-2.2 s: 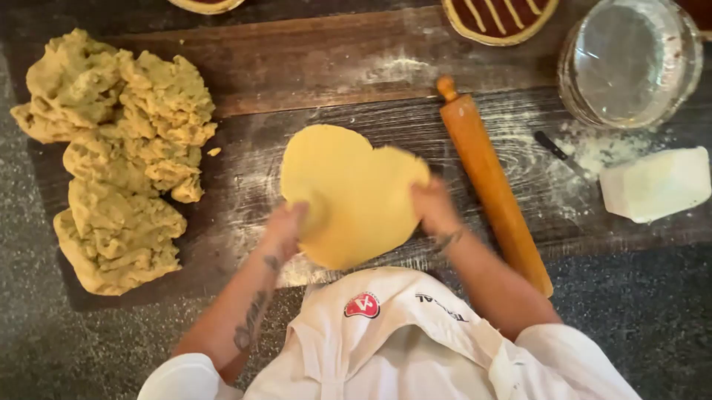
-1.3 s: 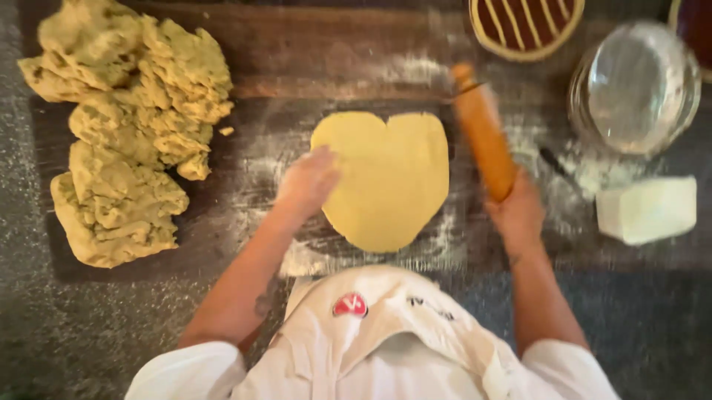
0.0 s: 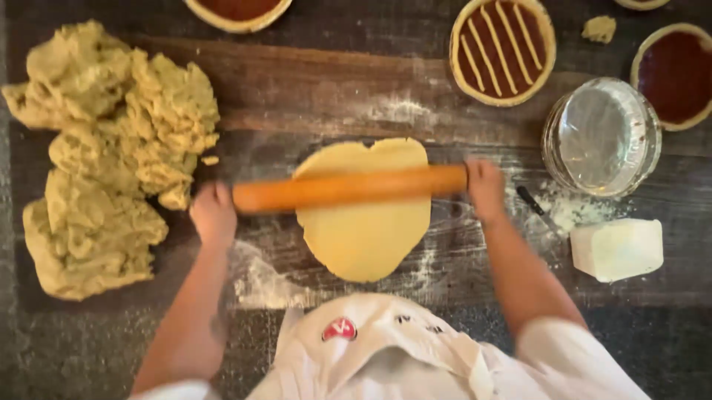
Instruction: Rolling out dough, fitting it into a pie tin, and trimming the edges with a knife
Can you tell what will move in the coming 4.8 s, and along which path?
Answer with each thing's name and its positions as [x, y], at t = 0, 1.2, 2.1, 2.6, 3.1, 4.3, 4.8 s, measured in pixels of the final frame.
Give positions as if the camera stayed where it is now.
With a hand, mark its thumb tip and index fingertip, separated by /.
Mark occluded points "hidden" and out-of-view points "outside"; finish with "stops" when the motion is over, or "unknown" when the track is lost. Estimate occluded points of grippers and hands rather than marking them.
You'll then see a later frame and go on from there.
wooden rolling pin: [350, 189] [352, 203] [356, 287] [482, 215] [507, 231] [485, 238] [361, 225]
left hand: [219, 187]/[222, 197] [221, 201]/[224, 211] [229, 283]/[236, 294] [330, 173]/[322, 147] [333, 160]/[326, 153] [314, 258]/[311, 247] [223, 199]/[227, 197]
right hand: [471, 159]/[468, 174] [474, 176]/[468, 185] [467, 260]/[470, 266] [469, 240]/[488, 210] [430, 266]/[441, 247] [460, 236]/[474, 224] [373, 249]/[370, 219]

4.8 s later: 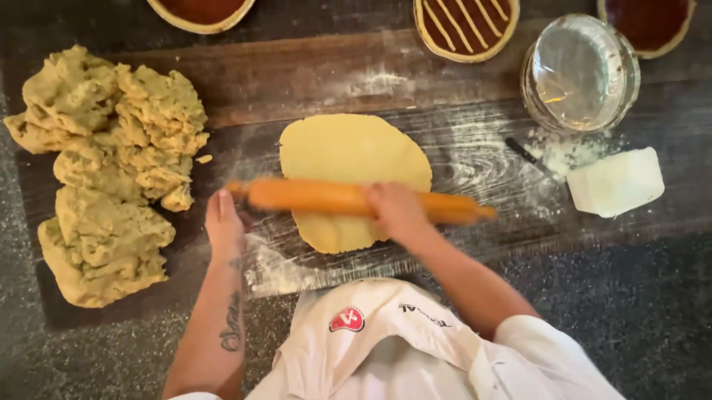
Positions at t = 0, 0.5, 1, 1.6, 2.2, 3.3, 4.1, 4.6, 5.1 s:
wooden rolling pin: [360, 200] [353, 173] [361, 218] [366, 250] [346, 109] [498, 185] [523, 180] stops
left hand: [224, 192]/[228, 192] [231, 160]/[229, 162] [239, 229]/[240, 234] [246, 246]/[245, 256] [215, 118]/[212, 133] [396, 245]/[394, 203] [304, 154]/[297, 152] [303, 175]/[303, 173] [345, 213]/[328, 179]
right hand: [375, 219]/[367, 190] [478, 142]/[474, 152] [472, 185]/[472, 195] [473, 214]/[474, 216] [456, 69]/[458, 81] [492, 214]/[508, 188] [413, 163]/[422, 161] [424, 185]/[416, 184] [430, 189]/[416, 191]

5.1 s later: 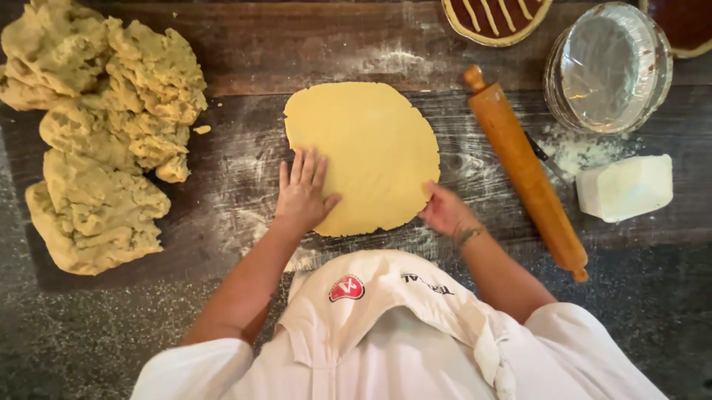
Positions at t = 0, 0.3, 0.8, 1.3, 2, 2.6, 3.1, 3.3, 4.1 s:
wooden rolling pin: [526, 176] [526, 176] [526, 176] [526, 176] [437, 180] [353, 121] [353, 148] [354, 195] [405, 215]
left hand: [339, 197]/[324, 160] [339, 206]/[325, 165] [296, 174]/[287, 159] [302, 173]/[295, 146] [256, 175]/[255, 158] [218, 104]/[220, 115] [222, 134]/[223, 146] [231, 188]/[231, 198] [295, 171]/[285, 160]
right hand: [428, 178]/[414, 178] [433, 176]/[436, 169] [383, 194]/[383, 156] [349, 212]/[349, 170] [426, 208]/[435, 161] [480, 90]/[479, 110] [469, 121]/[467, 137] [471, 173]/[467, 186] [397, 237]/[402, 197]

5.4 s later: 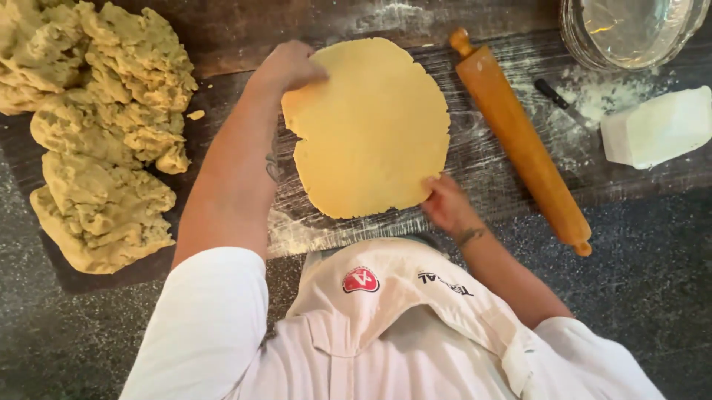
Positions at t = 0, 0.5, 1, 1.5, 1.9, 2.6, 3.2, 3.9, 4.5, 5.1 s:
flat sheet of yellow dough: [367, 129] [347, 155] [354, 129] [354, 131] [354, 131] [354, 131] [354, 131] [354, 131] [355, 134] [355, 138]
wooden rolling pin: [522, 144] [522, 144] [522, 144] [516, 141] [369, 189] [367, 208] [343, 129] [454, 169] [534, 140] [534, 140]
left hand: [322, 78]/[310, 76] [293, 200]/[289, 198] [314, 177]/[307, 172] [301, 185]/[293, 166] [238, 191]/[239, 188] [244, 202]/[245, 213] [226, 172]/[231, 179] [314, 132]/[319, 122] [308, 88]/[295, 79] [295, 124]/[290, 129]
right hand: [424, 179]/[431, 177] [412, 160]/[415, 155] [418, 171]/[419, 167] [495, 161]/[526, 122] [389, 205]/[391, 173] [482, 177]/[481, 187] [453, 56]/[454, 67] [437, 189]/[446, 147] [449, 182]/[466, 164] [422, 170]/[421, 171]

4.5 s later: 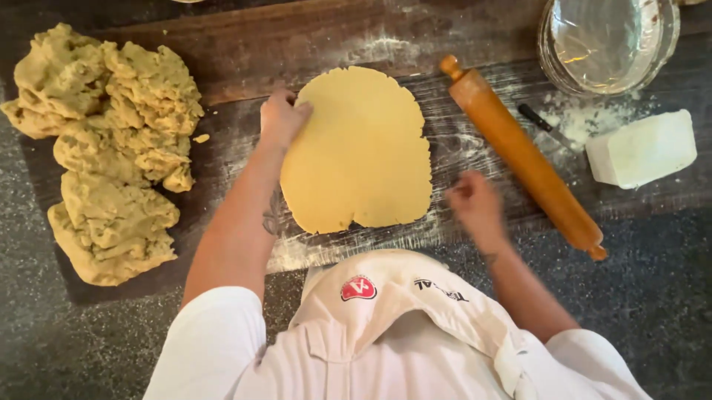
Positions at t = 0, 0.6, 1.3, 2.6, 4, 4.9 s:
flat sheet of yellow dough: [356, 151] [356, 155] [340, 171] [339, 170] [326, 142] [271, 153]
round foil pie tin: [612, 36] [612, 36] [612, 36] [612, 36] [612, 36] [376, 160]
left hand: [310, 108]/[299, 100] [298, 141]/[293, 146] [296, 184]/[292, 185] [275, 184]/[268, 183] [373, 95]/[384, 81] [293, 108]/[310, 98]
right hand: [443, 196]/[460, 179] [419, 185]/[419, 186] [399, 194]/[405, 187] [397, 192]/[401, 172] [429, 110]/[438, 88] [432, 205]/[426, 178]

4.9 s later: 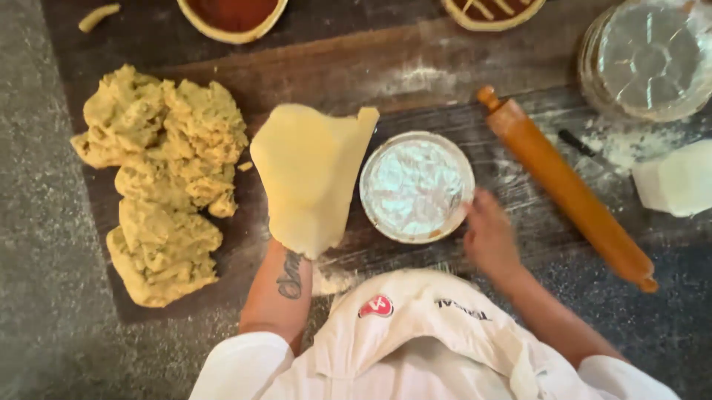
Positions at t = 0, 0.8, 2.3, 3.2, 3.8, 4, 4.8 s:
flat sheet of yellow dough: [308, 176] [404, 165] [407, 163] [405, 162] [434, 88] [416, 80] [383, 160]
round foil pie tin: [416, 187] [396, 181] [396, 181] [396, 181] [396, 181] [396, 181] hidden
left hand: [332, 134]/[349, 124] [455, 168]/[453, 129] [345, 176]/[336, 170] [364, 192]/[358, 183] [385, 63]/[375, 49] [363, 74]/[353, 59] [315, 156]/[323, 153]
right hand: [467, 228]/[461, 202] [465, 154]/[438, 149] [444, 209]/[453, 200] [438, 203]/[444, 195] [497, 84]/[490, 66] [480, 86]/[477, 63] [348, 179]/[353, 144]

